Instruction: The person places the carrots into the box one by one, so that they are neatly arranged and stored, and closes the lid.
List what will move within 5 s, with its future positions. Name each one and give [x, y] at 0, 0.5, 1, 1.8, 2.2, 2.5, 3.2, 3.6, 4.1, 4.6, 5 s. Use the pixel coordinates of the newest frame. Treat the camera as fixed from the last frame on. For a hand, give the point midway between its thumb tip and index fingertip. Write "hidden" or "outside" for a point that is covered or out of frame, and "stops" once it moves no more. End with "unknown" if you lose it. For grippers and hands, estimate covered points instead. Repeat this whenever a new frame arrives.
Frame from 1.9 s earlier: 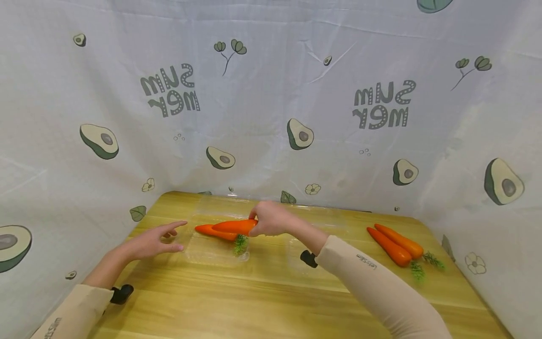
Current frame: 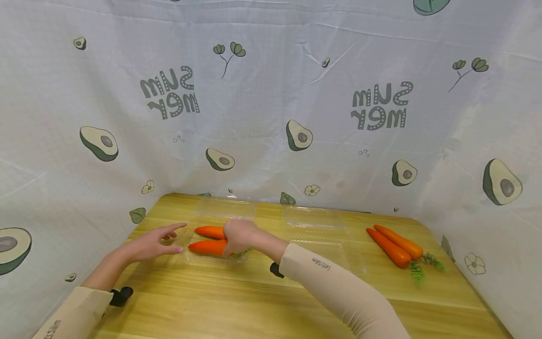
right hand: [238, 253] [229, 252] [235, 256] [243, 247] [257, 243] [268, 242] [302, 240] [317, 242] [331, 243] [338, 246] [339, 248]

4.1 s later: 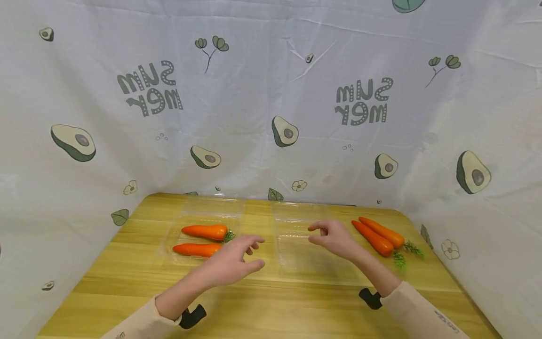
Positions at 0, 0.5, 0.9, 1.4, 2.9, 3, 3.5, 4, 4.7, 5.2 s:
left hand: [276, 253] [287, 257] [290, 252] [292, 249] stops
right hand: [318, 237] [325, 239] [326, 241] [328, 242] [358, 237] [361, 236] [373, 236] [383, 238] [391, 240] [395, 243]

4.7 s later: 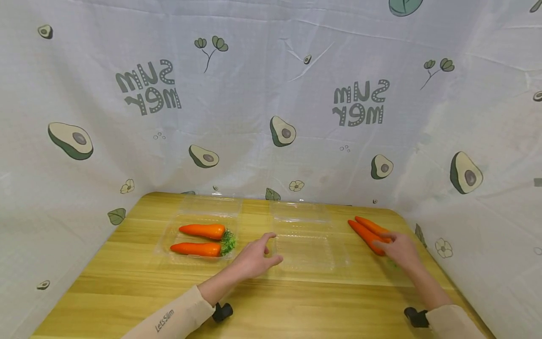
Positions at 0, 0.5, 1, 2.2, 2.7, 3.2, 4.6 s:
dark orange carrot with green top: [369, 238] [369, 238] [370, 237] [368, 235] [369, 236] [369, 235] [361, 226]
right hand: [387, 240] [390, 243] [395, 244] [395, 252] [391, 254] [392, 250] [385, 235]

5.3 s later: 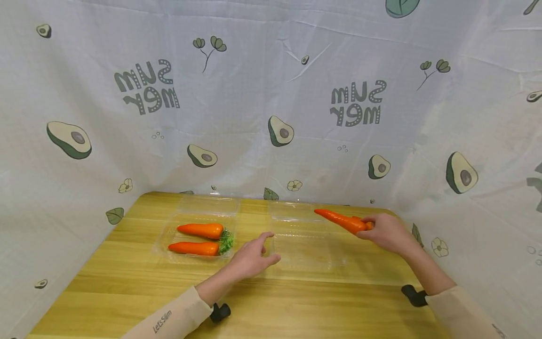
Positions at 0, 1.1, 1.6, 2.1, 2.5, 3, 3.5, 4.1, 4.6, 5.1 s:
dark orange carrot with green top: [342, 221] [317, 229] [309, 232] [304, 236] [301, 238] stops
right hand: [370, 232] [343, 235] [335, 235] [331, 239] [328, 241] [329, 244] [328, 242] [328, 241] [329, 235] [338, 229]

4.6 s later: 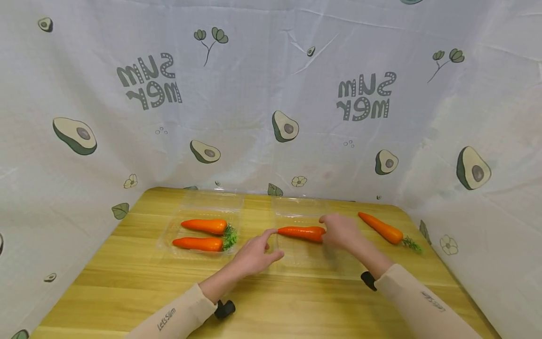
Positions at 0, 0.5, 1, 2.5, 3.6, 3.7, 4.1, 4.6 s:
right hand: [334, 232] [343, 226] [360, 222] [403, 230] unknown

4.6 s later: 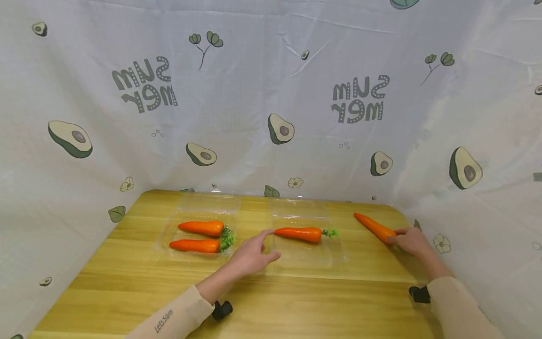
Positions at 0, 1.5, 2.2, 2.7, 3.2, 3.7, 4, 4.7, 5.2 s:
light orange carrot with green top: [378, 229] [374, 226] [366, 221] [359, 217] [350, 216] [340, 221] [335, 222] [320, 229] [310, 236]
right hand: [404, 237] [402, 234] [393, 227] [386, 223] [376, 222] [367, 225] [362, 227] [346, 232] [336, 236]

